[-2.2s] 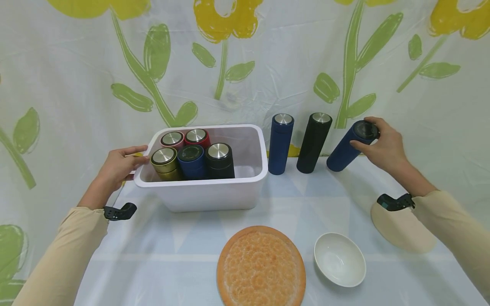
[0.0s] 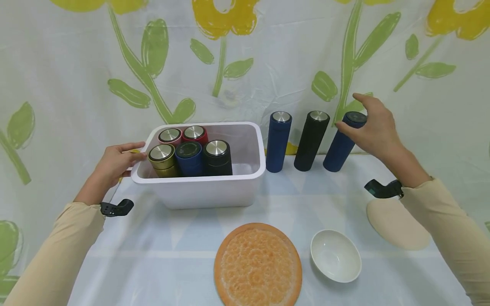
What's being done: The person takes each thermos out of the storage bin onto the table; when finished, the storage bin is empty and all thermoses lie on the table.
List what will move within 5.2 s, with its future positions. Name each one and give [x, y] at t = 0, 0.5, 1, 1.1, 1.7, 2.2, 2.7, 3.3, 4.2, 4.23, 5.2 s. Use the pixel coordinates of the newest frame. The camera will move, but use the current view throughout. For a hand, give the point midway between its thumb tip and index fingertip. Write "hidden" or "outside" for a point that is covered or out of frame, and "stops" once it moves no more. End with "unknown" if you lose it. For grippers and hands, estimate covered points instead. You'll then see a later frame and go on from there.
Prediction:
black thermos with silver lid: [218, 161] [218, 161] [218, 161] [218, 161] [218, 161] [218, 161] [218, 161] [217, 160] [236, 153] [236, 153] [258, 145]
right hand: [347, 107] [312, 119] [275, 133] [269, 135] [242, 144] [227, 150] [211, 152] [209, 153] [232, 144] [232, 144] [268, 139]

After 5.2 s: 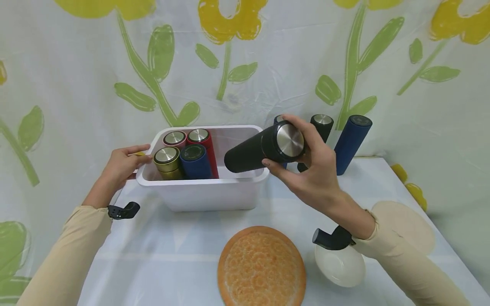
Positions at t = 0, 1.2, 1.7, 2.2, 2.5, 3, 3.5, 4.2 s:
black thermos with silver lid: [263, 148] [348, 151] [381, 151] [402, 146] [413, 146] [408, 146] [395, 145] [378, 147]
right hand: [273, 142] [377, 146] [404, 142] [427, 138] [436, 136] [427, 129] [413, 126] [393, 125]

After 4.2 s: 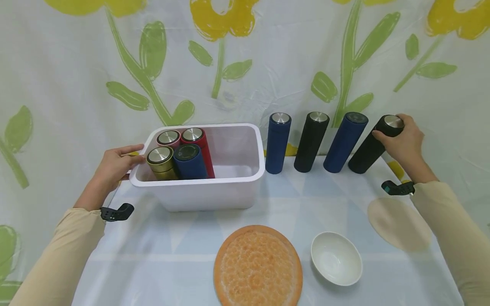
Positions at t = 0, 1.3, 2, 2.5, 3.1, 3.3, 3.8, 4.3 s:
right hand: [389, 122] [395, 117] [391, 100] [354, 98] [315, 103] [304, 105] [279, 111] [256, 121]

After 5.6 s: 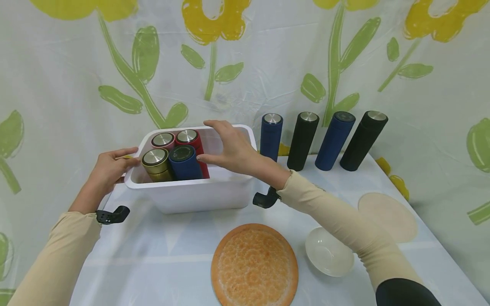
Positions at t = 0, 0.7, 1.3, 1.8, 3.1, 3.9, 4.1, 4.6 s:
blue thermos with dark lid: [185, 164] [185, 164] [182, 162] [182, 164] [203, 160] [221, 153] [227, 152] [238, 148]
right hand: [199, 140] [177, 157] [172, 160] [175, 162] [194, 157] [213, 145] [219, 143] [234, 142]

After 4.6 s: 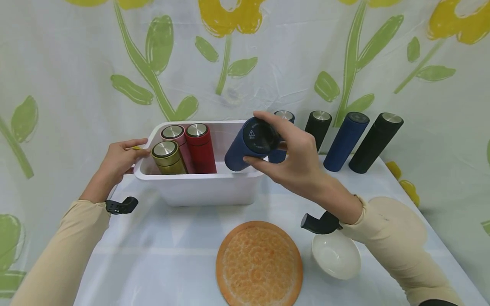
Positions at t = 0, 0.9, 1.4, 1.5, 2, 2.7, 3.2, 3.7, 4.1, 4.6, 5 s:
blue thermos with dark lid: [250, 144] [297, 141] [311, 142] [311, 143] [304, 147] [291, 156] [285, 157] stops
right hand: [249, 139] [297, 137] [308, 139] [308, 138] [301, 139] [289, 144] [285, 143] [283, 138] [282, 138] [289, 134] [288, 128]

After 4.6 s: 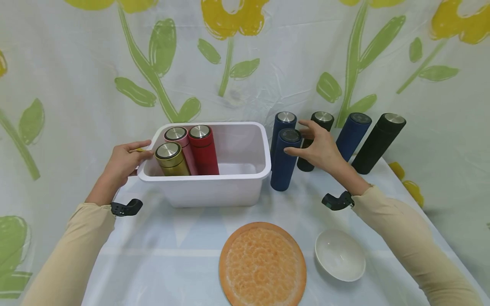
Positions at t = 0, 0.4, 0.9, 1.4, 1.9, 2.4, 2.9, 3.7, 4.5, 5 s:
red thermos with silver lid: [204, 150] [204, 150] [204, 150] [204, 150] [204, 150] [204, 150] [204, 154] [205, 155] [222, 156] [232, 151]
right hand: [291, 135] [290, 129] [263, 123] [229, 118] [200, 123] [191, 129] [186, 136] [193, 148] [214, 150] [229, 147]

